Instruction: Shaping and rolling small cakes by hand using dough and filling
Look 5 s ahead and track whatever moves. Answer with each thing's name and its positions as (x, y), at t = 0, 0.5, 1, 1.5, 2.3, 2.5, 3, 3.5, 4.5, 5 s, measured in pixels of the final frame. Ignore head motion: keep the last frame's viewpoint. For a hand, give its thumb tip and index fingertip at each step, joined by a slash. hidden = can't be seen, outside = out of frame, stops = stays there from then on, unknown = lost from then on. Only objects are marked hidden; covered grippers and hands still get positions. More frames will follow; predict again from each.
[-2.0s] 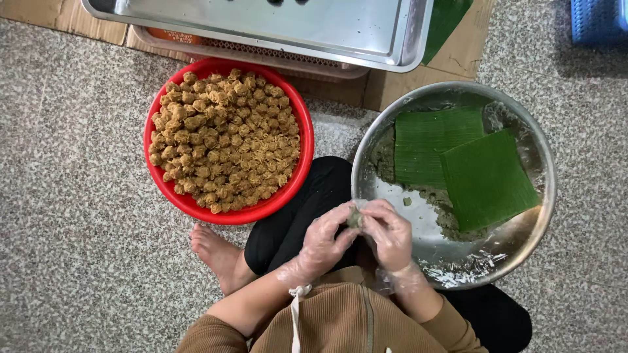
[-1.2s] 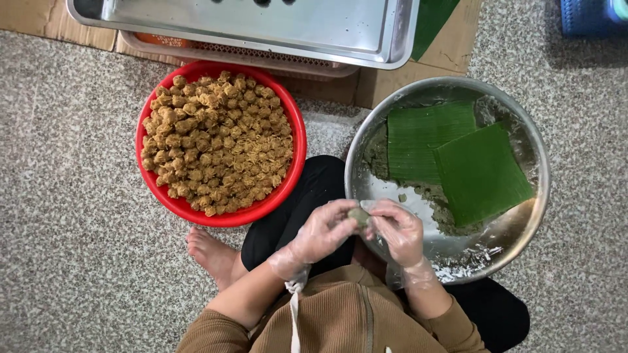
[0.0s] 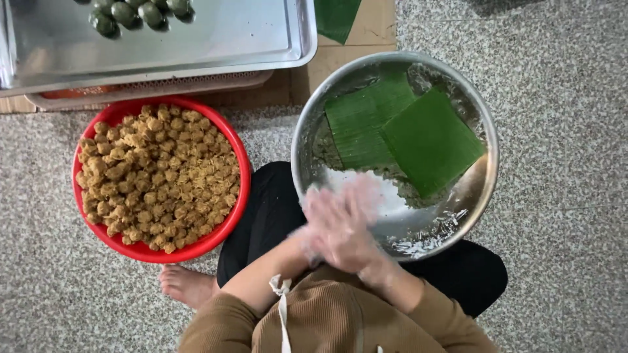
green dough cake: (357, 212) (360, 202) (321, 181) (333, 194) (349, 207) hidden hidden hidden (81, 39) (75, 0)
left hand: (333, 182)/(354, 166) (348, 188)/(369, 187) (317, 177)/(324, 171) (330, 190)/(336, 179) (353, 203)/(358, 191) (353, 204)/(360, 201) (342, 192)/(345, 186) (353, 187)/(357, 184) (104, 52)/(79, 43) (201, 85)/(225, 89)
right hand: (317, 228)/(317, 197) (383, 201)/(405, 150) (374, 196)/(372, 188) (356, 201)/(355, 191) (371, 208)/(369, 193) (349, 213)/(351, 206) (364, 197)/(369, 192) (353, 214)/(346, 176) (374, 200)/(387, 184) (383, 206)/(391, 200)

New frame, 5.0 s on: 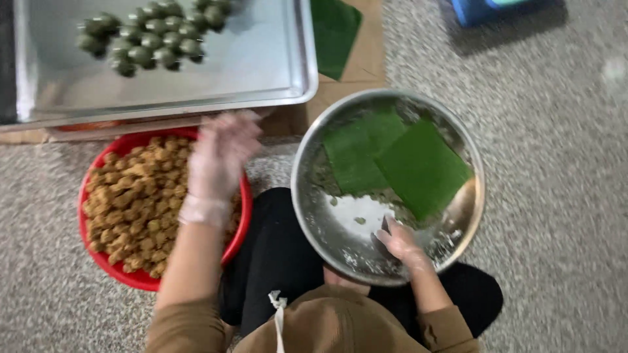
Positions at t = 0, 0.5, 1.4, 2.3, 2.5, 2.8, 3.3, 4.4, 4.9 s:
green dough cake: hidden hidden hidden (362, 218) (368, 217) hidden hidden (238, 261) (145, 303)
left hand: (210, 121)/(232, 124) (364, 209)/(362, 207) (354, 198)/(355, 206) (373, 195)/(376, 210) (375, 203)/(378, 209) (360, 200)/(375, 180) (346, 187)/(369, 186) (238, 266)/(239, 246) (134, 305)/(137, 285)
right hand: (378, 229)/(386, 223) (383, 217)/(402, 216) (378, 225)/(382, 215) (360, 217)/(363, 207) (376, 209)/(378, 196) (362, 195)/(380, 172) (336, 218)/(355, 183) (238, 276)/(225, 243) (210, 230)/(204, 213)

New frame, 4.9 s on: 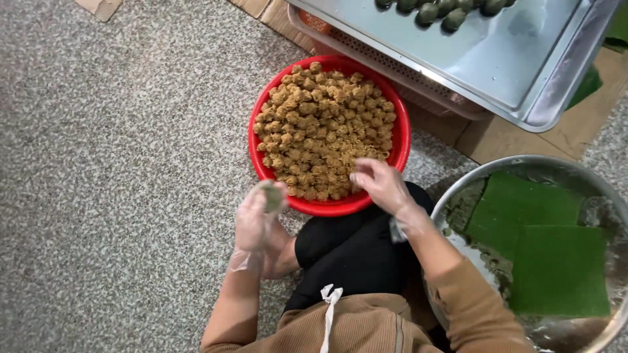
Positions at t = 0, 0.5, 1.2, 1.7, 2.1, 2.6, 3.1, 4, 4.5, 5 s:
green dough cake: (271, 198) (264, 196) (293, 194) (384, 212) (463, 247) (487, 285) (496, 285) (487, 278) (486, 276) (479, 267)
brown filling ball: hidden hidden (322, 181) (380, 218) hidden hidden hidden hidden hidden hidden
left hand: (265, 194)/(273, 180) (255, 197)/(255, 183) (289, 197)/(290, 180) (379, 220)/(382, 200) (459, 259)/(465, 238) (493, 283)/(499, 270) (491, 289)/(505, 277) (491, 296)/(497, 273) (488, 280)/(491, 275) (495, 255)/(494, 268)
right hand: (351, 179)/(353, 161) (310, 173)/(318, 159) (319, 189)/(319, 177) (383, 225)/(391, 196) (448, 266)/(474, 249) (467, 292)/(494, 279) (474, 288)/(497, 279) (486, 279)/(493, 273) (491, 289)/(495, 283) (502, 285)/(518, 276)

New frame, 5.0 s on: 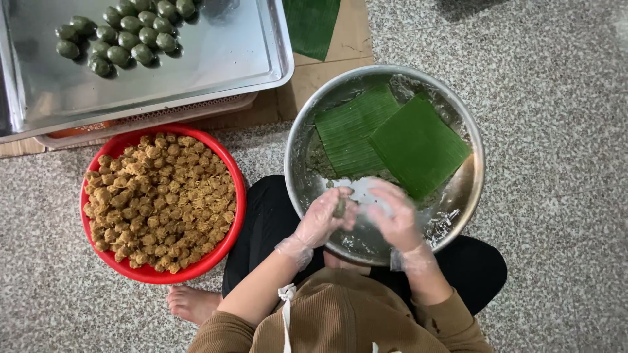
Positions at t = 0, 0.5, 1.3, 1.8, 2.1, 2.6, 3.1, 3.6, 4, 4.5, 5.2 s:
green dough cake: (339, 207) hidden hidden (348, 202) (347, 200) (348, 209) (352, 213) (349, 210) (350, 215) (348, 214) (273, 145)
left hand: (339, 190)/(353, 196) (333, 187)/(342, 201) (324, 169)/(347, 169) (335, 182)/(357, 179) (336, 195)/(350, 183) (348, 204)/(349, 193) (351, 221)/(348, 200) (349, 222)/(346, 206) (350, 226)/(349, 206) (342, 214)/(350, 205) (336, 180)/(354, 181)
right hand: (362, 207)/(365, 191) (338, 217)/(338, 201) (302, 228)/(302, 186) (341, 182)/(347, 144) (363, 200)/(361, 186) (343, 218)/(345, 200) (347, 214)/(351, 204) (343, 213)/(351, 202) (344, 231)/(346, 207) (362, 214)/(361, 212) (313, 223)/(311, 186)

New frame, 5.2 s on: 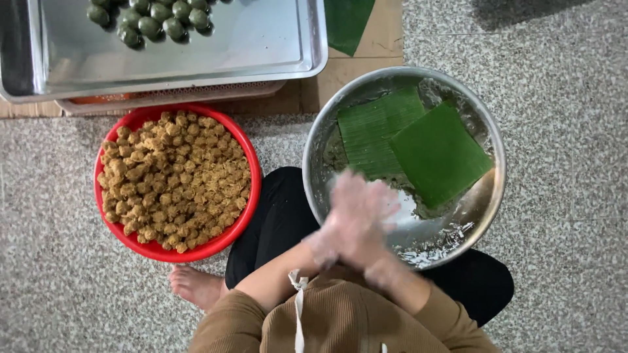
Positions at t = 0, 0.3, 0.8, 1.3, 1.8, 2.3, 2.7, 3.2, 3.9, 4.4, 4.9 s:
green dough cake: (297, 135) (265, 96) (205, 22) hidden hidden hidden hidden hidden hidden hidden hidden
left hand: (358, 178)/(375, 182) (362, 194)/(371, 183) outside/(199, 8) outside (315, 139)/(332, 136) (345, 169)/(352, 171) (334, 161)/(335, 152) (351, 168)/(350, 181) (373, 174)/(378, 179) (349, 180)/(366, 149) (370, 180)/(374, 184)
right hand: (329, 219)/(334, 181) (314, 232)/(325, 180) (375, 203)/(374, 188) (365, 182)/(367, 194) (340, 191)/(340, 177) (347, 182)/(347, 174) (335, 180)/(337, 178) (376, 182)/(396, 198) (360, 196)/(372, 194) (369, 174)/(383, 146) (367, 184)/(380, 167)

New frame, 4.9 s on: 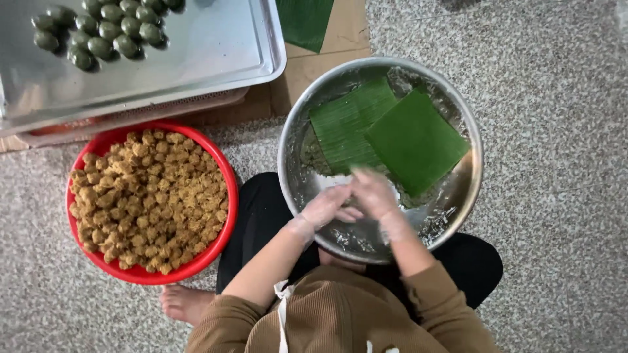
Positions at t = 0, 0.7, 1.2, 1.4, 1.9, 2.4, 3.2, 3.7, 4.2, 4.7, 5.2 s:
green dough cake: (348, 202) (340, 186) (352, 195) (350, 195) (346, 195) (341, 194) (289, 214) (229, 238) (147, 294) (146, 288) (167, 270)
left hand: (347, 180)/(351, 184) (340, 172)/(345, 175) (358, 183)/(361, 185) (350, 173)/(364, 183) (330, 205)/(343, 172) (342, 182)/(346, 181) (283, 214)/(287, 195) (223, 238)/(226, 224) (133, 296)/(139, 286) (145, 290)/(139, 275) (162, 277)/(158, 264)
right hand: (345, 184)/(357, 165) (352, 192)/(362, 199) (355, 200)/(367, 197) (341, 188)/(351, 160) (341, 183)/(362, 146) (352, 153)/(357, 138) (325, 203)/(329, 191) (226, 241)/(221, 231) (203, 220)/(197, 209) (207, 192)/(201, 185) (204, 240)/(195, 229)

